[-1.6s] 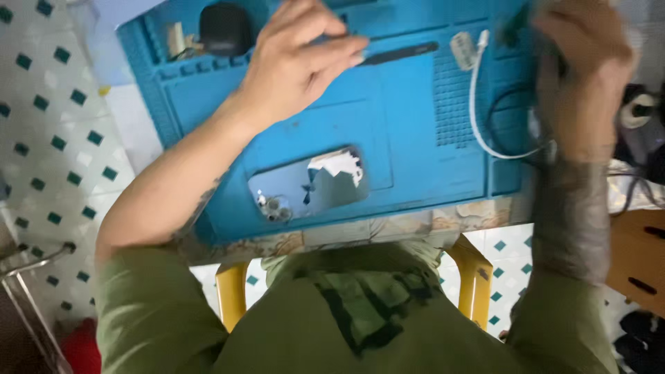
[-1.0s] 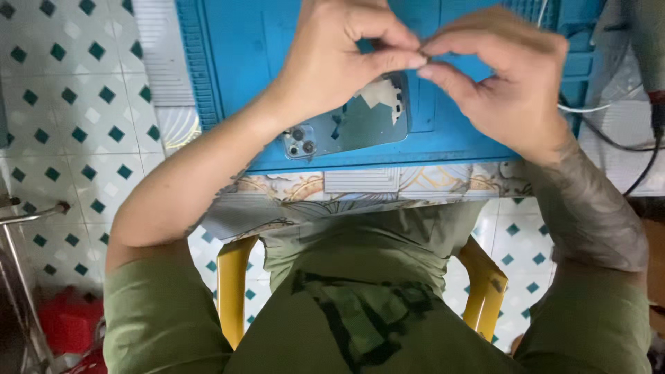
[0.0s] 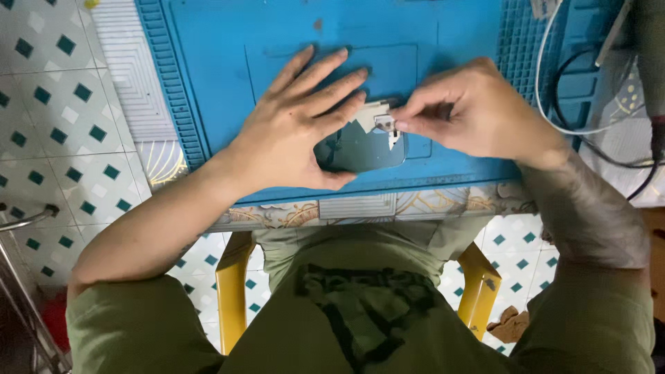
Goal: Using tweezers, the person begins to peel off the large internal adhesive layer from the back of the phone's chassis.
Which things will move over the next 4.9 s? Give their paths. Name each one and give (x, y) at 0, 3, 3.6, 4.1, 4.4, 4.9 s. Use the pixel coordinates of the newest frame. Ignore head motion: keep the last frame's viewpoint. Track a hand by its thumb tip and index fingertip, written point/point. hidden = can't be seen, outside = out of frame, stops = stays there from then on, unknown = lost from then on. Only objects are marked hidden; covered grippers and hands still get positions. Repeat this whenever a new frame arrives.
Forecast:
blue smartphone with cracked back: (343, 140) (401, 116) (438, 114) (444, 114) stops
small metal razor blade: (386, 123) hidden (420, 152) (407, 155) (405, 150) (406, 148)
left hand: (355, 177)/(366, 96) (391, 140)/(444, 157) (407, 179)/(429, 91) (397, 180)/(417, 92) stops

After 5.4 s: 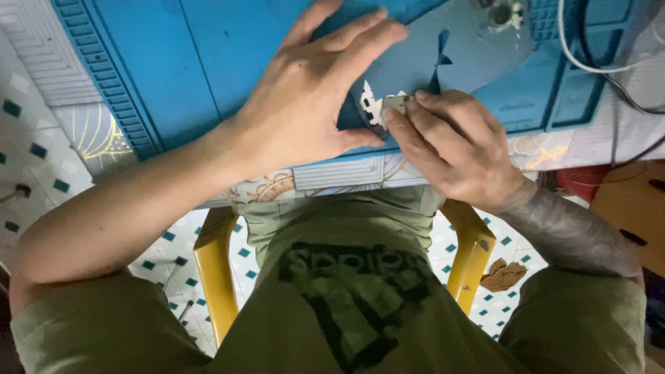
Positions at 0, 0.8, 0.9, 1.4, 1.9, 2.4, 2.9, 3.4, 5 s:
blue smartphone with cracked back: (443, 57) (442, 59) (443, 58) (442, 58) (442, 61) (439, 59) (450, 67) (479, 67) hidden
small metal razor blade: (394, 106) (398, 117) (398, 114) (395, 115) (396, 116) (396, 112) (447, 138) (493, 128) (570, 134)
left hand: (385, 143)/(399, 40) (392, 147)/(399, 54) (391, 149)/(400, 52) (388, 152)/(399, 55) (389, 151)/(396, 60) (389, 149)/(397, 52) (384, 153)/(411, 81) (379, 84)/(484, 51) unknown
right hand: (397, 117)/(390, 111) (404, 132)/(398, 129) (402, 125)/(399, 125) (394, 136)/(395, 128) (399, 133)/(393, 123) (386, 113)/(394, 117) (454, 136)/(452, 133) (504, 137)/(502, 122) (579, 143)/(570, 132)

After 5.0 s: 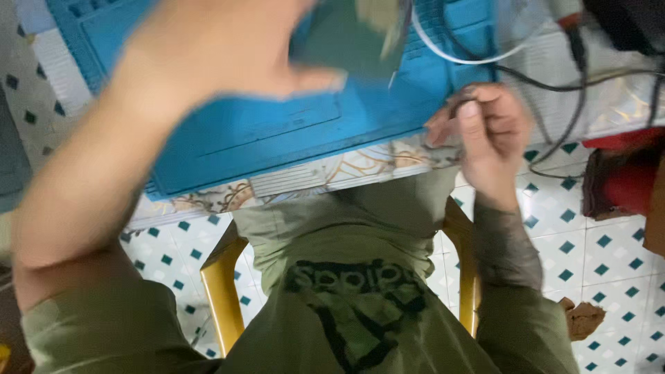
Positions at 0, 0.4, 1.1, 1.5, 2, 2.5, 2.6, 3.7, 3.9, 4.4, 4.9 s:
small metal razor blade: (457, 103) (342, 98) (326, 104) (325, 106) (326, 108) (329, 110) (329, 108) (322, 111) (325, 110) (331, 110) (329, 114)
right hand: (463, 107)/(461, 102) (350, 97)/(345, 87) (332, 99)/(324, 97) (334, 101)/(325, 98) (342, 95)/(321, 96) (346, 94)/(322, 96) (344, 92)/(322, 98) (333, 104)/(322, 105) (337, 97)/(321, 103) (340, 90)/(325, 98) (335, 96)/(327, 105)

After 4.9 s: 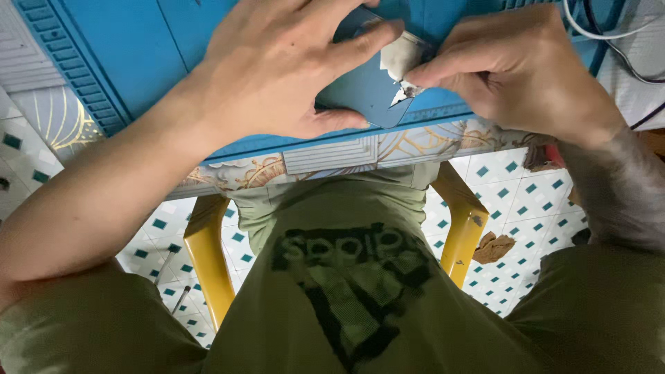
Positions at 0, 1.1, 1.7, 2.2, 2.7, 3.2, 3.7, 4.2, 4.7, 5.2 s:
blue smartphone with cracked back: (347, 45) (339, 54) (339, 62) (339, 62) (335, 52) (332, 46) (328, 48) (330, 54) stops
small metal razor blade: (410, 89) (487, 76) (535, 94) (453, 110) (414, 95) (407, 92) (399, 97) (396, 100) stops
left hand: (362, 116)/(387, 32) (400, 112)/(396, 103) outside (419, 134)/(470, 21) (374, 129)/(414, 42) (373, 131)/(403, 35) (369, 134)/(400, 44) (370, 134)/(401, 40) (372, 134)/(384, 57) (372, 136)/(387, 53)
right hand: (423, 65)/(411, 77) (502, 74)/(502, 67) (553, 100)/(545, 82) (471, 109)/(463, 99) (426, 88)/(418, 81) (413, 84)/(410, 85) (413, 87)/(406, 89) (401, 89)/(400, 93) (407, 86)/(397, 100) (409, 97)/(401, 95)

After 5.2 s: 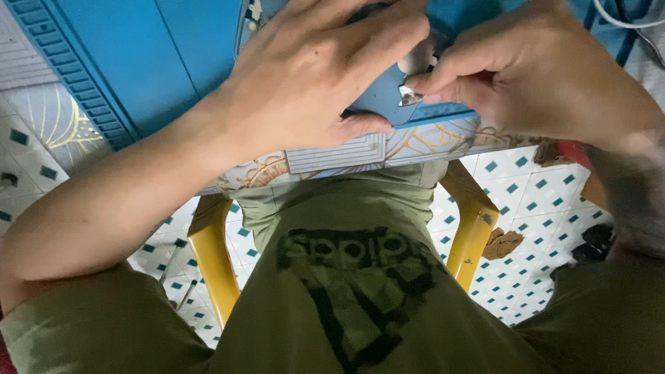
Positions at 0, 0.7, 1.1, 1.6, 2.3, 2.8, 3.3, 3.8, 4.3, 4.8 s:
blue smartphone with cracked back: (341, 48) (338, 47) (338, 47) (337, 50) (340, 50) (341, 48) (336, 48) (337, 49) (332, 25) (330, 44)
small metal razor blade: (410, 95) (405, 94) (407, 95) (408, 98) (413, 92) (415, 84) (413, 91) (416, 89) (416, 74) (406, 96)
left hand: (384, 130)/(403, 41) (380, 127)/(399, 48) (378, 126)/(401, 47) (378, 131)/(397, 51) (381, 127)/(405, 65) (403, 97)/(394, 94) (386, 135)/(404, 76) (407, 88)/(375, 105) (386, 119)/(405, 95) (385, 136)/(409, 61)
right hand: (424, 88)/(416, 87) (433, 74)/(426, 85) (435, 77)/(424, 99) (426, 96)/(426, 88) (431, 75)/(427, 63) (421, 77)/(428, 69) (422, 100)/(422, 79) (447, 91)/(431, 68) (429, 102)/(430, 67) (419, 77)/(417, 90)

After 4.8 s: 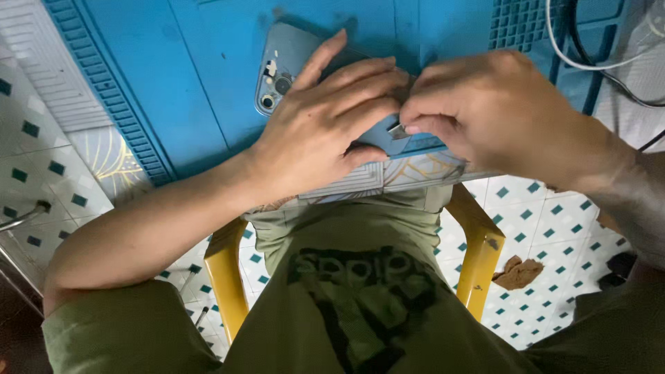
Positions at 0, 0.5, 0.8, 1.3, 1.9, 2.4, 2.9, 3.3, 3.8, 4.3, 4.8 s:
small metal razor blade: (399, 131) (398, 132) (399, 129) (398, 139) (397, 135) (393, 140) (392, 141) (395, 148) stops
left hand: (384, 164)/(400, 103) (383, 161)/(404, 99) (382, 164)/(407, 96) (381, 168)/(401, 96) (382, 171)/(402, 96) (396, 164)/(395, 92) (382, 162)/(386, 99) (382, 164)/(391, 99) (383, 163)/(391, 99) (391, 161)/(398, 102) (385, 165)/(389, 103)
right hand: (409, 116)/(409, 126) (414, 118)/(415, 129) (407, 116)/(412, 131) (420, 109)/(428, 138) (413, 111)/(420, 138) (416, 101)/(439, 132) (422, 116)/(415, 135) (440, 119)/(430, 148) (430, 113)/(422, 142) (402, 131)/(396, 136) (434, 68)/(439, 65)

